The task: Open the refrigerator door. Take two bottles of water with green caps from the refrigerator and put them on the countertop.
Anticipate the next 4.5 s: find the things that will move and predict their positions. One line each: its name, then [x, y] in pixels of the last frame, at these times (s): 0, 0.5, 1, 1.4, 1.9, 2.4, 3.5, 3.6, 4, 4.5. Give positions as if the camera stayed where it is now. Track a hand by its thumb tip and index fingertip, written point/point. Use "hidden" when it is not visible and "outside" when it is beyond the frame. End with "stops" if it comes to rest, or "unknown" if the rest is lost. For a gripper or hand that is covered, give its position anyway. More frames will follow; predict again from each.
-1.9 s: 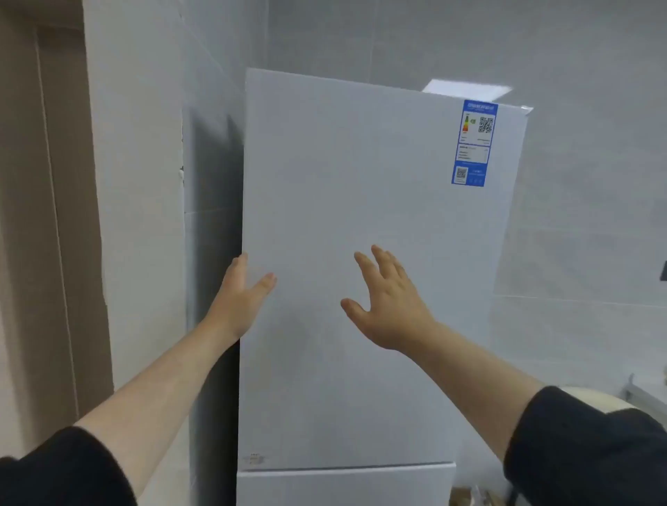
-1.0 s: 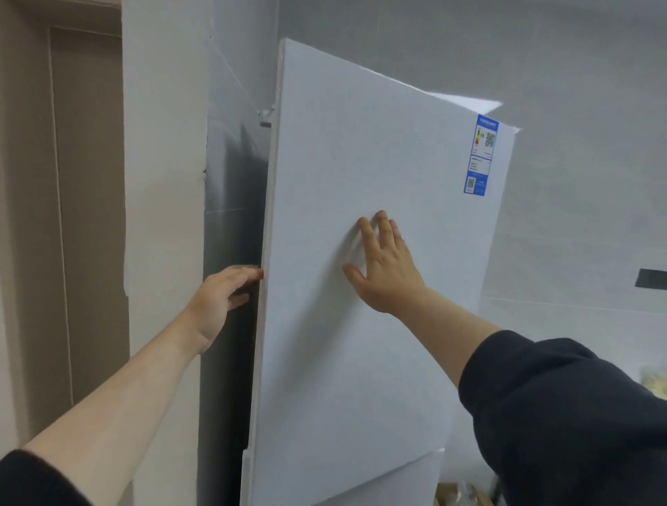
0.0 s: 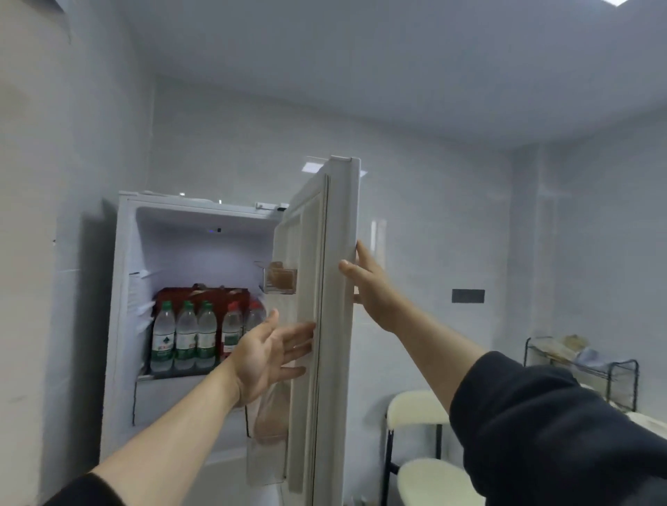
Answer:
white refrigerator door: [311, 339] [334, 334] [354, 328] stops
green-capped water bottle: [163, 339] [163, 339] [163, 339] [163, 339] [163, 339] [163, 339] [163, 321] [164, 312] [194, 301] [292, 318]
green-capped water bottle: [185, 338] [185, 338] [185, 338] [185, 338] [185, 338] [185, 338] [192, 324] [194, 314] [236, 303] [358, 345]
left hand: [277, 309]/[317, 327] [353, 308]/[376, 324] [238, 257]/[213, 198] [171, 265]/[146, 210] [142, 281]/[129, 254] [172, 308]/[163, 304] [177, 316]/[165, 302] [176, 306]/[162, 289] [209, 291]/[207, 274] [322, 315]/[332, 270]
right hand: [338, 266]/[343, 243] [412, 255]/[407, 254] [348, 241]/[374, 188] [260, 277]/[283, 230] [186, 287]/[210, 262] [184, 310]/[201, 303] [182, 317]/[196, 302] [186, 306]/[195, 293] [228, 285]/[245, 271] [351, 308]/[375, 286]

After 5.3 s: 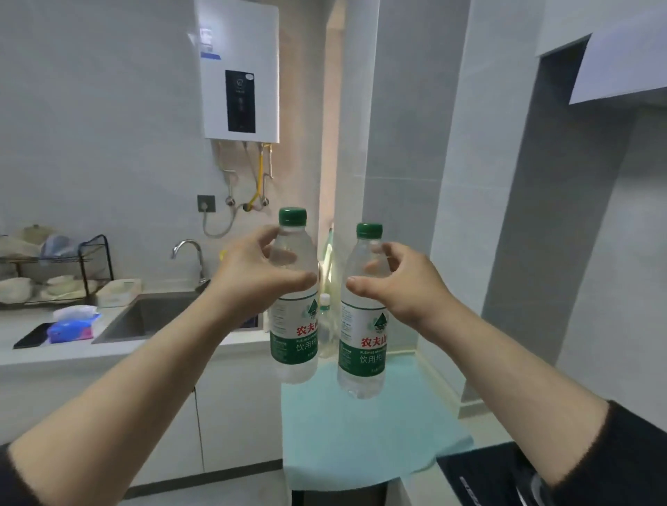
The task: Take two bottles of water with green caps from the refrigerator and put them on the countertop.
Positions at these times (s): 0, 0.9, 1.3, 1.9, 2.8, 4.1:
green-capped water bottle: [294, 297] [329, 342] [329, 347] [326, 353] stops
green-capped water bottle: [365, 311] [363, 341] [358, 349] [356, 355] stops
left hand: [317, 278]/[305, 235] [336, 341]/[329, 325] [336, 349]/[329, 332] [290, 269]/[269, 238] unknown
right hand: [343, 280]/[364, 249] [353, 338]/[363, 324] [350, 348]/[359, 334] [330, 278]/[344, 251] unknown

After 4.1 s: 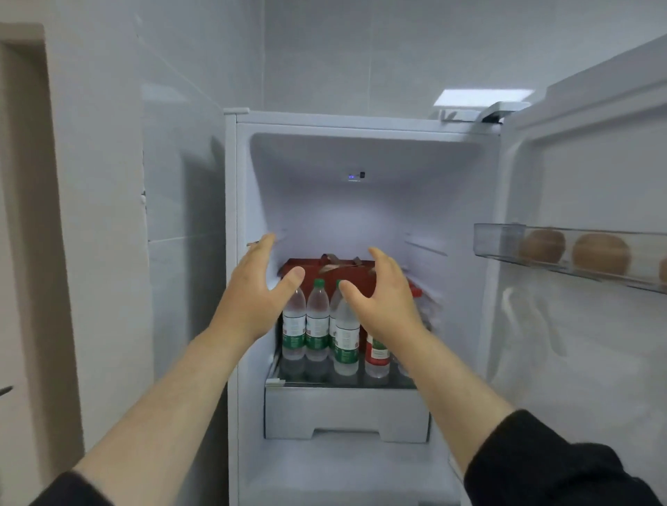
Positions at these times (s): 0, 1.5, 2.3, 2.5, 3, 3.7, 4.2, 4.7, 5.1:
green-capped water bottle: [294, 323] [298, 317] [306, 300] [327, 294] outside hidden hidden hidden hidden
green-capped water bottle: [347, 332] [343, 330] [375, 303] [407, 301] hidden hidden hidden hidden hidden
left hand: [299, 266]/[280, 227] [310, 308]/[295, 295] [326, 278]/[311, 257] [350, 269]/[334, 243] outside/[640, 256] unknown
right hand: [343, 279]/[371, 244] [328, 322]/[343, 312] [351, 278]/[382, 247] [379, 273]/[415, 239] outside unknown

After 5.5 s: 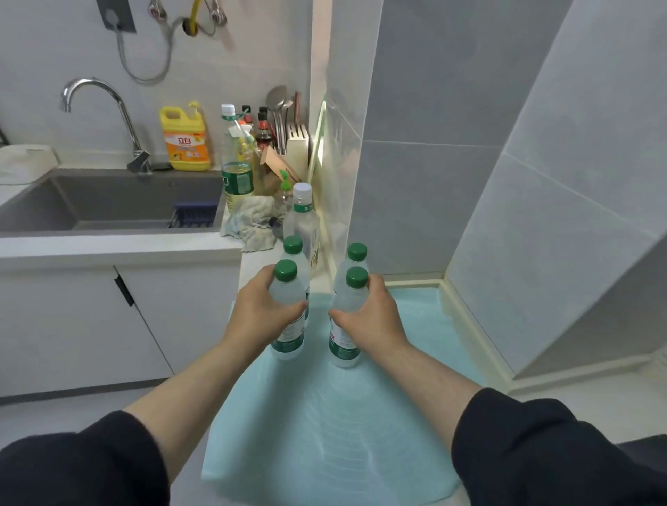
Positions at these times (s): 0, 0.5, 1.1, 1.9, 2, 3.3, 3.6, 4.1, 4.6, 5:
left hand: [305, 305]/[293, 273] [319, 308]/[299, 275] [27, 287]/outside unknown
right hand: [329, 312]/[354, 285] [326, 312]/[357, 284] [158, 234]/[245, 111] unknown

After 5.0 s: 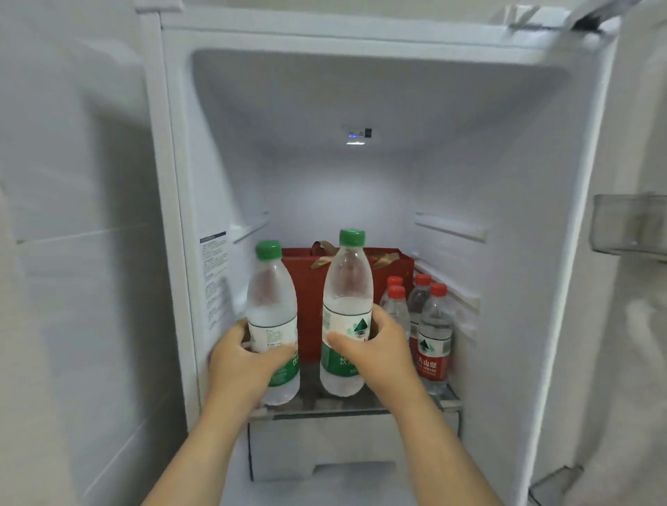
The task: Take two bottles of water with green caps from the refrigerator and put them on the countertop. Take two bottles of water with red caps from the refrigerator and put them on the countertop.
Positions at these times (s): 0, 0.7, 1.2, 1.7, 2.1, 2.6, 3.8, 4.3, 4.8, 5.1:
green-capped water bottle: [272, 323] [395, 396] hidden hidden hidden hidden hidden hidden hidden hidden
green-capped water bottle: [347, 313] outside hidden hidden hidden hidden hidden hidden hidden hidden
left hand: [292, 350]/[273, 327] outside/[420, 421] unknown
right hand: [329, 340]/[342, 310] outside unknown

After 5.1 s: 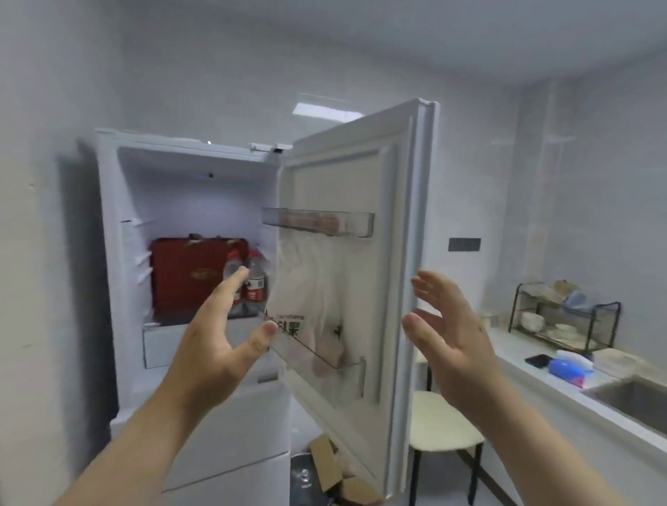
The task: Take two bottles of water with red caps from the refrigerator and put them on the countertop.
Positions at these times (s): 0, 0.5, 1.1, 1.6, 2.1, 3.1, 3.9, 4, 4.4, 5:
red-capped water bottle: [233, 280] [233, 280] [233, 280] [233, 280] [230, 287] [211, 267] [207, 263] [211, 264] [274, 249] [606, 347]
red-capped water bottle: [255, 284] [255, 284] [255, 284] [255, 284] [254, 286] [244, 266] [251, 269] [257, 270] [336, 269] outside
left hand: [279, 328]/[254, 265] [138, 275]/[124, 242] [181, 259]/[169, 241] [224, 267]/[212, 248] [229, 280]/[225, 271] [209, 261]/[201, 252] [213, 260]/[201, 235] [218, 260]/[206, 233] [261, 251]/[268, 217] [624, 366]/[614, 294]
right hand: [406, 317]/[413, 268] [191, 268]/[210, 241] [211, 246]/[211, 234] [236, 250]/[252, 243] [234, 267]/[240, 258] [220, 244]/[226, 234] [228, 238]/[234, 222] [232, 236]/[241, 219] [294, 212]/[313, 192] outside

